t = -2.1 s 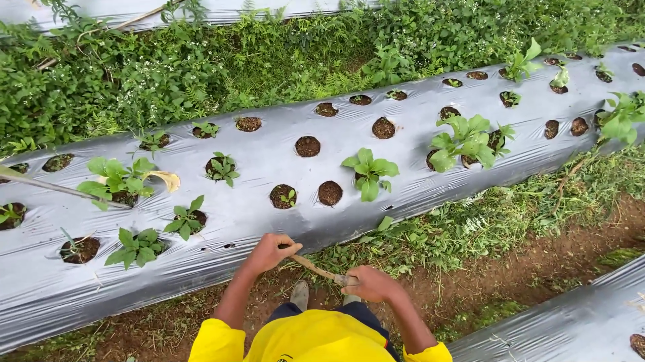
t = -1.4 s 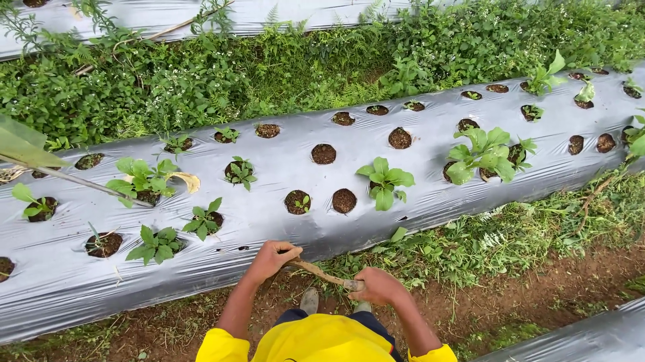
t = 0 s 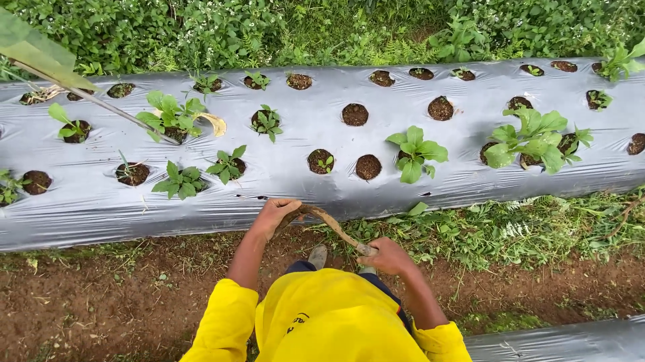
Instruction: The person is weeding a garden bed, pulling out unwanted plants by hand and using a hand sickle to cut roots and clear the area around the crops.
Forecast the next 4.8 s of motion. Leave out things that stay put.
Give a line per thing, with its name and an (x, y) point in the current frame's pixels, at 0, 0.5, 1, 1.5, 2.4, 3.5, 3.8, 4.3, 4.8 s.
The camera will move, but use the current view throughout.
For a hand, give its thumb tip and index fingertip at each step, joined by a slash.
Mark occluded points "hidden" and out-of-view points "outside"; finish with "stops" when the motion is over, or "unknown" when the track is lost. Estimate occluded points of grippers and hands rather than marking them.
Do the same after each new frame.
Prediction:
curved hand sickle with wooden handle: (335, 225) (344, 212) (381, 194) (369, 191) (336, 207) (327, 232) (321, 243) (330, 268) (318, 278)
left hand: (303, 206)/(304, 203) (297, 193)/(298, 194) (284, 190)/(288, 199) (283, 181)/(285, 202) (315, 174)/(305, 180) (291, 230)/(290, 244) (280, 256)/(284, 275) (291, 295)/(297, 313) (286, 325)/(295, 340)
right hand: (360, 261)/(374, 263) (362, 254)/(370, 260) (378, 244)/(382, 247) (370, 238)/(373, 241) (358, 249)/(369, 254) (365, 257)/(376, 255) (365, 261)/(375, 258) (374, 280)/(388, 273) (365, 282)/(378, 270)

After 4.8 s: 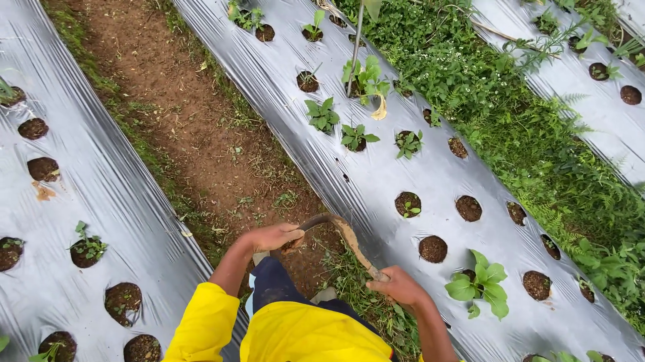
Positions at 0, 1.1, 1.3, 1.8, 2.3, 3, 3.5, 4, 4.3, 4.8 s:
curved hand sickle with wooden handle: (350, 238) (211, 140) (201, 130) (188, 74) (173, 45) outside (185, 20) outside outside outside
left hand: (304, 231)/(295, 247) (165, 192)/(152, 210) (160, 186)/(156, 203) (144, 132)/(144, 146) (119, 107)/(130, 111) (83, 103)/(95, 107) (61, 52)/(69, 52) outside outside outside
right hand: (366, 284)/(385, 289) (223, 177)/(235, 178) (213, 163)/(226, 164) (202, 98)/(215, 100) (192, 63)/(203, 68) (150, 20)/(155, 21) (184, 39)/(182, 36) outside outside outside

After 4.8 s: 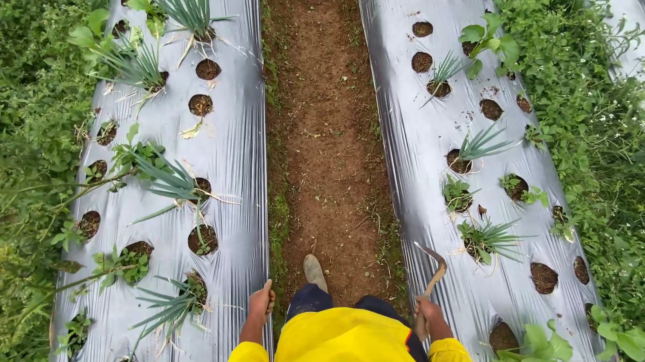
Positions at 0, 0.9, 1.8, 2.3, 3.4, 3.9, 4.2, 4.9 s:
curved hand sickle with wooden handle: (437, 276) (407, 164) (411, 90) (392, 38) outside outside outside outside
left hand: (271, 279)/(274, 293) (303, 149)/(298, 160) (326, 47)/(325, 58) (311, 15)/(309, 22) outside outside outside outside
right hand: (415, 295)/(416, 302) (390, 184)/(390, 188) (396, 110)/(396, 110) (377, 56)/(375, 58) outside outside outside outside

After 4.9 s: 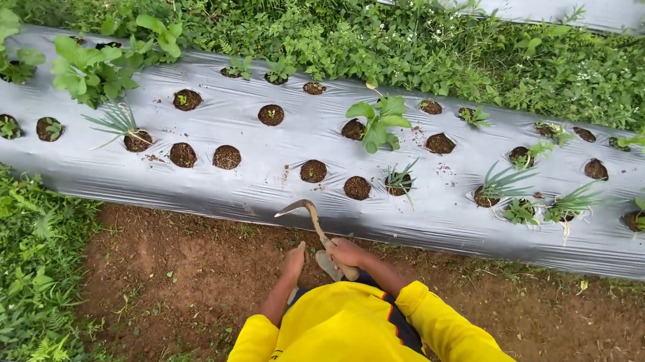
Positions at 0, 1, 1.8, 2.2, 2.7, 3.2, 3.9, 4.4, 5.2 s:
curved hand sickle with wooden handle: (315, 221) (316, 224) (215, 304) (204, 338) (198, 346) (159, 304) (85, 305) (53, 290) (75, 251)
left hand: (300, 242)/(307, 260) (332, 237)/(339, 242) (238, 311)/(241, 313) (226, 351)/(230, 349) (218, 359)/(220, 358) (172, 322)/(179, 322) (96, 325)/(104, 328) (58, 317)/(61, 321) (55, 275)/(59, 279)
right hand: (326, 248)/(329, 253) (335, 250)/(335, 241) (337, 244)/(345, 258) (299, 254)/(296, 260) (278, 247)/(278, 259) (238, 218)/(244, 235) (183, 219)/(188, 233) (144, 232)/(144, 251) unknown

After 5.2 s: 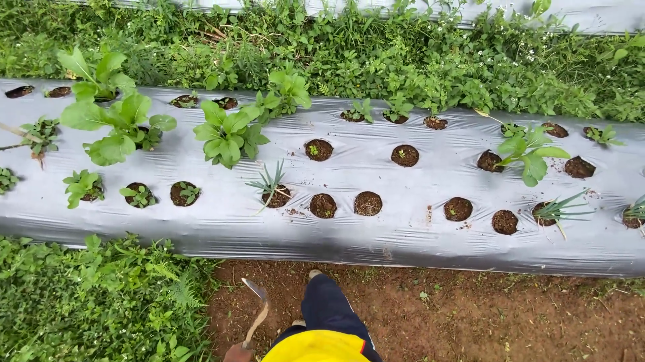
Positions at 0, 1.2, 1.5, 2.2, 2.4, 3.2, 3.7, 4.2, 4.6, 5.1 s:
curved hand sickle with wooden handle: (261, 316) (237, 249) (215, 271) (226, 298) (225, 304) (250, 287) (241, 319) (246, 320) (231, 311) (196, 346)
left hand: (256, 346)/(254, 349) (253, 277)/(255, 272) (245, 276)/(254, 269) (191, 316)/(189, 313) (186, 324)/(185, 322) outside outside outside outside outside

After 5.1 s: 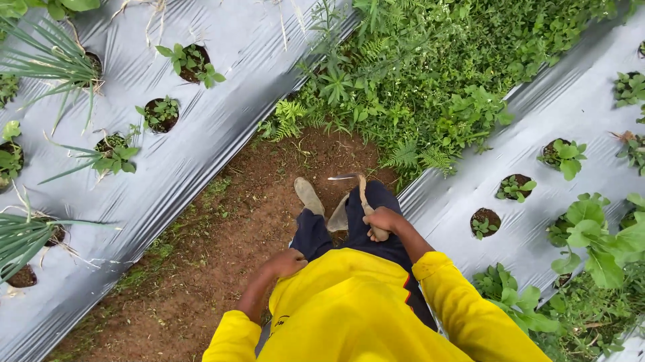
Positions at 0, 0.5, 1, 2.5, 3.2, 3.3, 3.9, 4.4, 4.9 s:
curved hand sickle with wooden handle: (363, 193) (349, 171) (325, 98) (286, 96) (298, 96) (300, 96) (305, 96) (305, 78) (296, 82)
left hand: (308, 260)/(298, 271) (339, 235)/(331, 246) (330, 142)/(327, 144) (293, 131)/(292, 130) (281, 121)/(276, 128) (281, 115)/(278, 122) (293, 114)/(290, 116) stops
right hand: (364, 223)/(368, 225) (366, 189)/(373, 188) (359, 106)/(352, 97) (314, 102)/(313, 95) (325, 105)/(319, 96) (327, 103)/(322, 95) (331, 101)/(332, 96) (324, 104)/(319, 97) (318, 107)/(316, 99)

